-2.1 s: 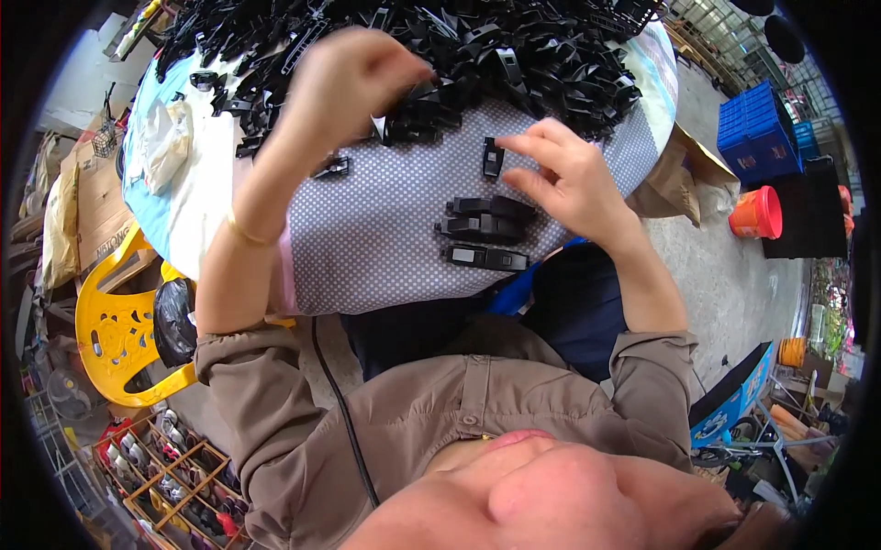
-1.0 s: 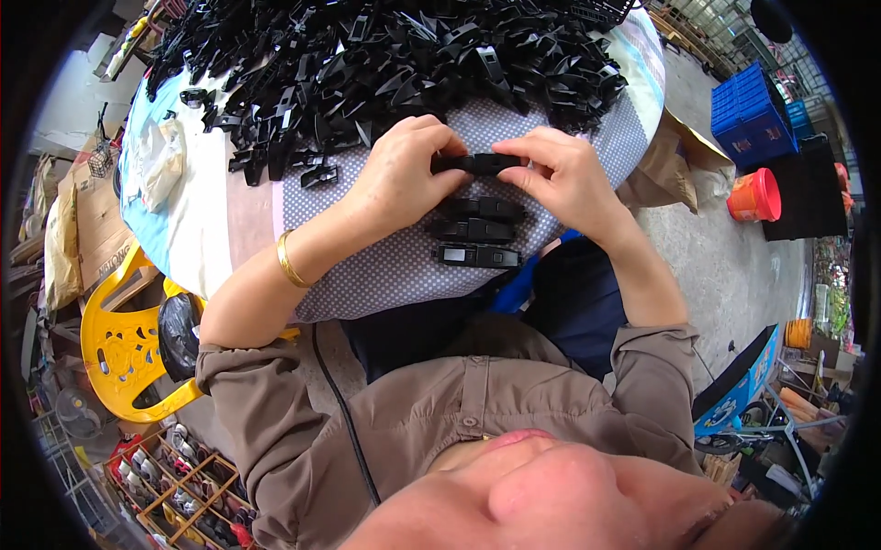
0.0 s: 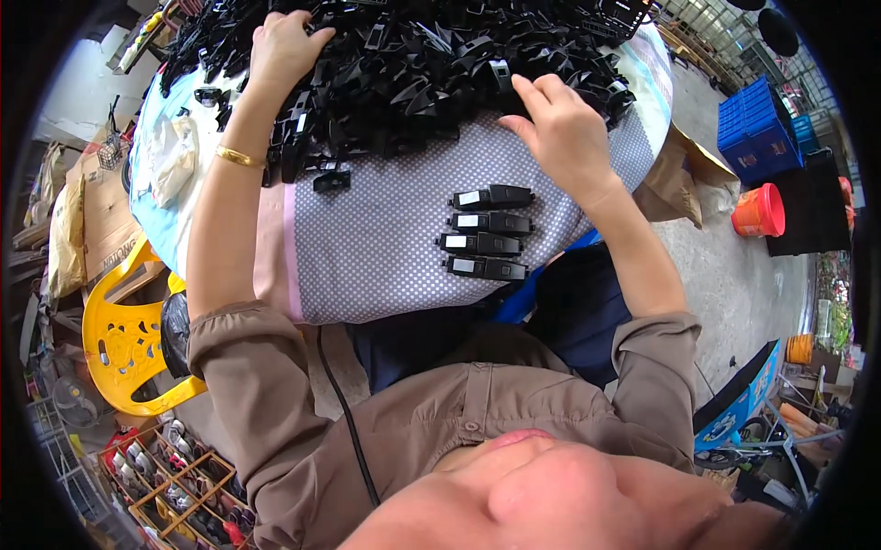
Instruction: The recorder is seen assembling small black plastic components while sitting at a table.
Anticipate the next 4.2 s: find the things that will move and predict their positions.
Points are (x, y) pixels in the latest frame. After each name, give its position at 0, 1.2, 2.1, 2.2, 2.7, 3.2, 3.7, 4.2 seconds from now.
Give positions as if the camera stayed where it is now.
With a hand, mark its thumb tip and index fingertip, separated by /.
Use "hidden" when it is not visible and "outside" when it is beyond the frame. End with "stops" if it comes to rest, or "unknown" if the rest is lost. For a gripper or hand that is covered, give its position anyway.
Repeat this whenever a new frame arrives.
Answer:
black plastic buckle: hidden (466, 191) (482, 207) stops
black plastic buckle: hidden hidden hidden hidden hidden (493, 178) (472, 181) (481, 188)
small black plastic clip: hidden hidden hidden hidden (509, 138) (524, 156) (511, 175) (507, 185)
left hand: (323, 26)/(302, 11) (449, 212)/(445, 183) (459, 104)/(459, 88) (436, 52)/(450, 40) (431, 32)/(442, 19) (469, 179)/(487, 153) (458, 186)/(458, 170) (466, 193)/(467, 179)
right hand: (509, 117)/(516, 84) (523, 195)/(519, 170) (509, 148)/(512, 120) (516, 121)/(520, 91) (517, 152)/(512, 135) (520, 176)/(520, 149) (519, 190)/(508, 163) (508, 198)/(497, 175)

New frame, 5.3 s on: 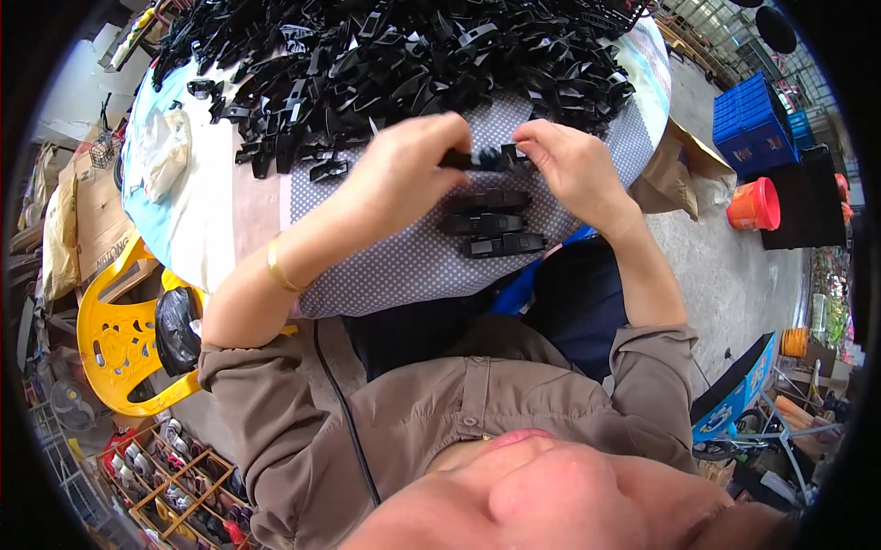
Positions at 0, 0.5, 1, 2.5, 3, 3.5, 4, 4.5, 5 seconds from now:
black plastic buckle: (465, 161) (469, 173) (476, 175) (483, 197) stops
black plastic buckle: hidden hidden hidden (476, 166) (467, 164) (474, 163) (477, 170) (490, 240) (490, 240)
small black plastic clip: (515, 157) (511, 167) (496, 172) hidden hidden hidden hidden hidden hidden
small black plastic clip: hidden hidden hidden (529, 150) (504, 157) (508, 152) (496, 167) hidden hidden
left hand: (454, 169)/(453, 139) (457, 186)/(457, 164) (461, 187)/(457, 166) (459, 178)/(465, 158) (461, 178)/(461, 152) (457, 175)/(454, 158) (465, 183)/(463, 164) (271, 80)/(264, 77) (277, 74)/(275, 58)
right hand: (520, 151)/(513, 134) (519, 178)/(515, 151) (500, 182)/(492, 161) (533, 150)/(530, 126) (502, 169)/(495, 145) (525, 158)/(518, 135) (500, 175)/(493, 153) (528, 112)/(524, 89) (508, 114)/(504, 81)

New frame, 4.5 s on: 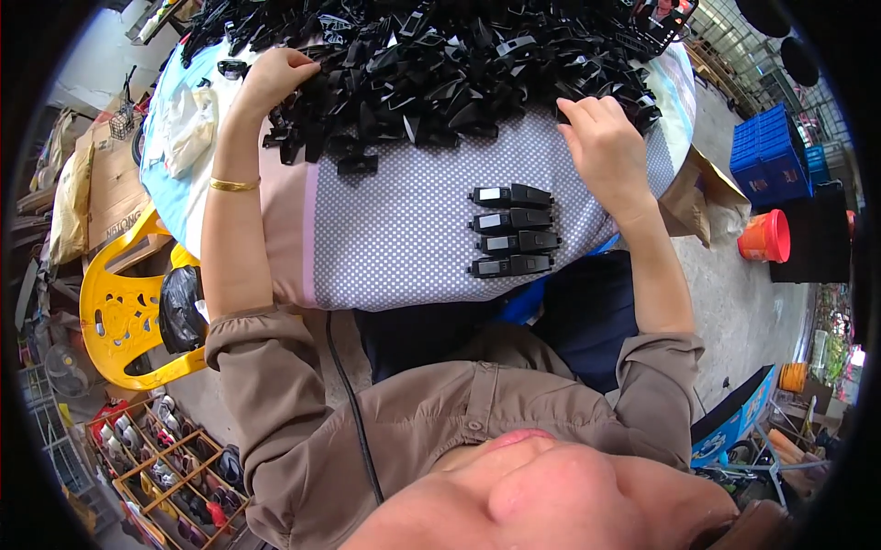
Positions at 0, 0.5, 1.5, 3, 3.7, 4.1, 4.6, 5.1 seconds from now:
black plastic buckle: hidden hidden (502, 176) (523, 208) stops
black plastic buckle: hidden hidden hidden hidden hidden hidden (462, 33) (477, 175)
small black plastic clip: hidden hidden hidden hidden hidden hidden (538, 122) (555, 203)
left hand: (309, 65)/(301, 62) (315, 61)/(314, 45) (490, 182)/(507, 153) (496, 202)/(490, 181) (382, 22)/outside (370, 2)/outside (451, 45)/(450, 19) (453, 190)/(458, 156)
right hand: (561, 127)/(560, 104) (542, 126)/(542, 94) (559, 173)/(560, 150) (533, 212)/(527, 185) (523, 134)/(527, 108) (512, 138)/(510, 109) (540, 135)/(530, 110) (549, 209)/(547, 194)

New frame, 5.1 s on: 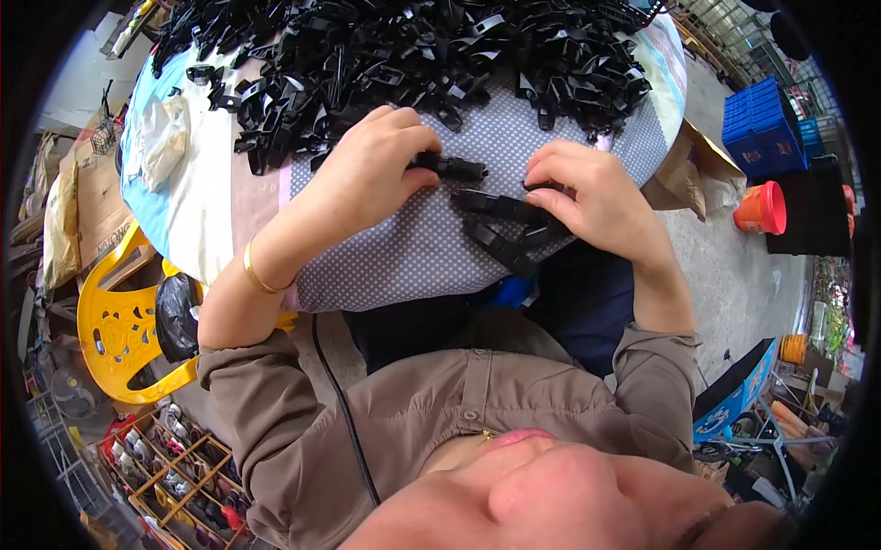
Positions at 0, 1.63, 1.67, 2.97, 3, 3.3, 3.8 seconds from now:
black plastic buckle: (449, 166) (474, 198) stops
black plastic buckle: hidden (339, 49) (341, 47) (473, 162) (472, 161) (478, 167) (476, 209)
left hand: (430, 180)/(433, 143) (349, 60)/(325, 54) (351, 57)/(329, 48) (458, 174)/(453, 157) (458, 175)/(453, 158) (463, 185)/(457, 161) (315, 89)/(299, 71)
right hand: (533, 192)/(531, 177) (519, 118)/(512, 99) (519, 124)/(511, 106) (509, 160)/(506, 141) (505, 163)/(503, 144) (505, 176)/(501, 151) (474, 112)/(458, 85)

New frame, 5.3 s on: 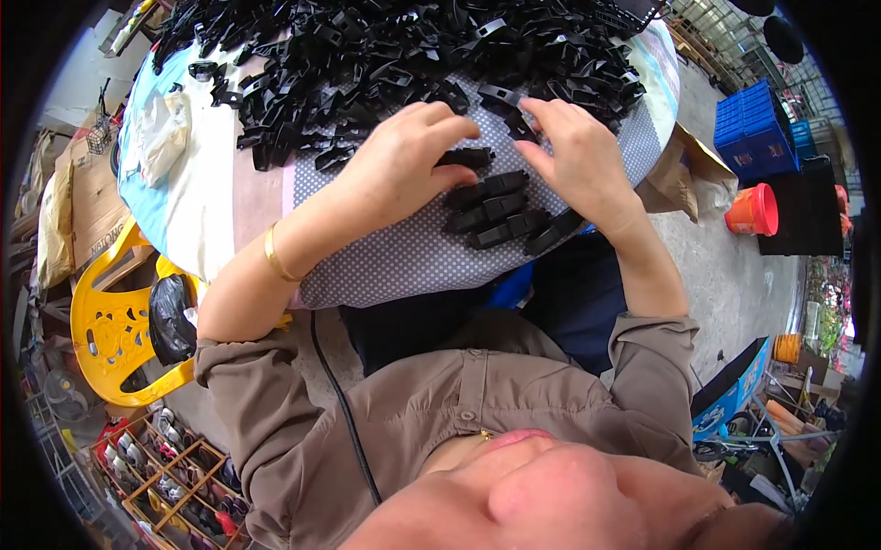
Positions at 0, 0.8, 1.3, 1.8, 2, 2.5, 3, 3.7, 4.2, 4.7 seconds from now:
black plastic buckle: (464, 158) (473, 175) stops
black plastic buckle: hidden hidden hidden hidden hidden (397, 66) (458, 151) (460, 149) (479, 157) (489, 198)
small black plastic clip: hidden hidden (495, 108) (487, 108) (494, 110) (491, 118) (518, 128) (505, 141) (499, 157) hidden
left hand: (458, 168)/(456, 144) (449, 160)/(446, 143) (360, 72)/(335, 26) (349, 67)/(342, 7) (327, 62)/outside (366, 85)/(380, 36) (445, 158)/(451, 139) (447, 157)/(454, 135) (458, 166)/(462, 147) (390, 157)/(376, 82)
right hand: (517, 141)/(518, 110) (498, 178)/(494, 154) (501, 118)/(501, 96) (491, 124)/(486, 94) (503, 129)/(496, 100) (505, 135)/(505, 113) (521, 136)/(523, 114) (520, 150)/(517, 124) (501, 164)/(494, 141) (504, 181)/(495, 153)

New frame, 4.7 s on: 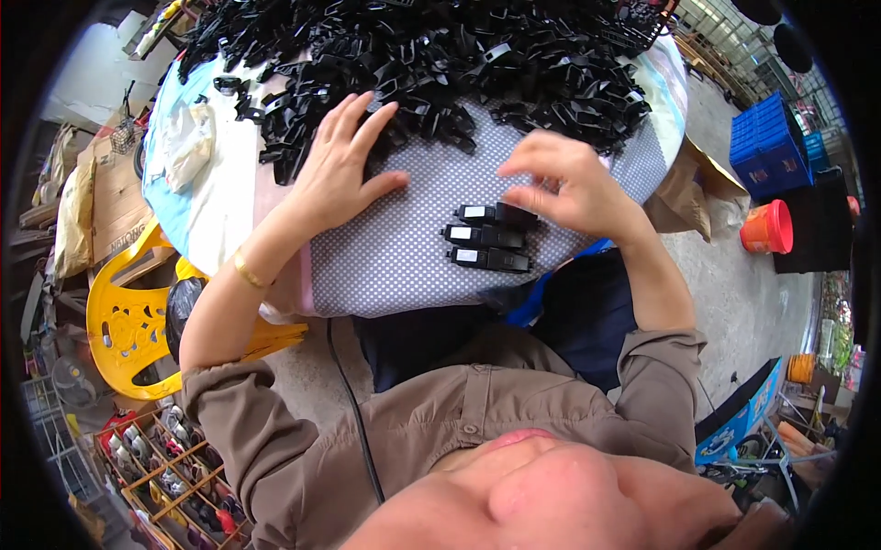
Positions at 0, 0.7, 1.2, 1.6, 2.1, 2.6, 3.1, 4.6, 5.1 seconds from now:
black plastic buckle: hidden hidden hidden hidden (416, 96) (479, 196) (475, 184) (487, 204) (487, 204)
small black plastic clip: hidden (520, 135) (508, 155) (505, 157) (515, 160) (527, 180) (507, 181) hidden hidden
small black plastic clip: hidden hidden hidden hidden hidden (517, 145) (517, 145) (524, 154) (504, 173)
left hand: (403, 176)/(390, 105) (390, 9)/outside (375, 32)/outside (375, 68)/(403, 17) (400, 110)/(426, 65) (471, 178)/(483, 163) (458, 197)/(456, 177) (461, 185)/(470, 153) (454, 183)/(457, 161)
right hand: (509, 202)/(501, 175) (522, 148)/(524, 125) (510, 181)/(509, 150) (512, 180)/(505, 155) (516, 186)/(512, 155) (532, 193)/(524, 167) (512, 194)/(507, 166) (523, 169)/(521, 143) (503, 183)/(498, 158)

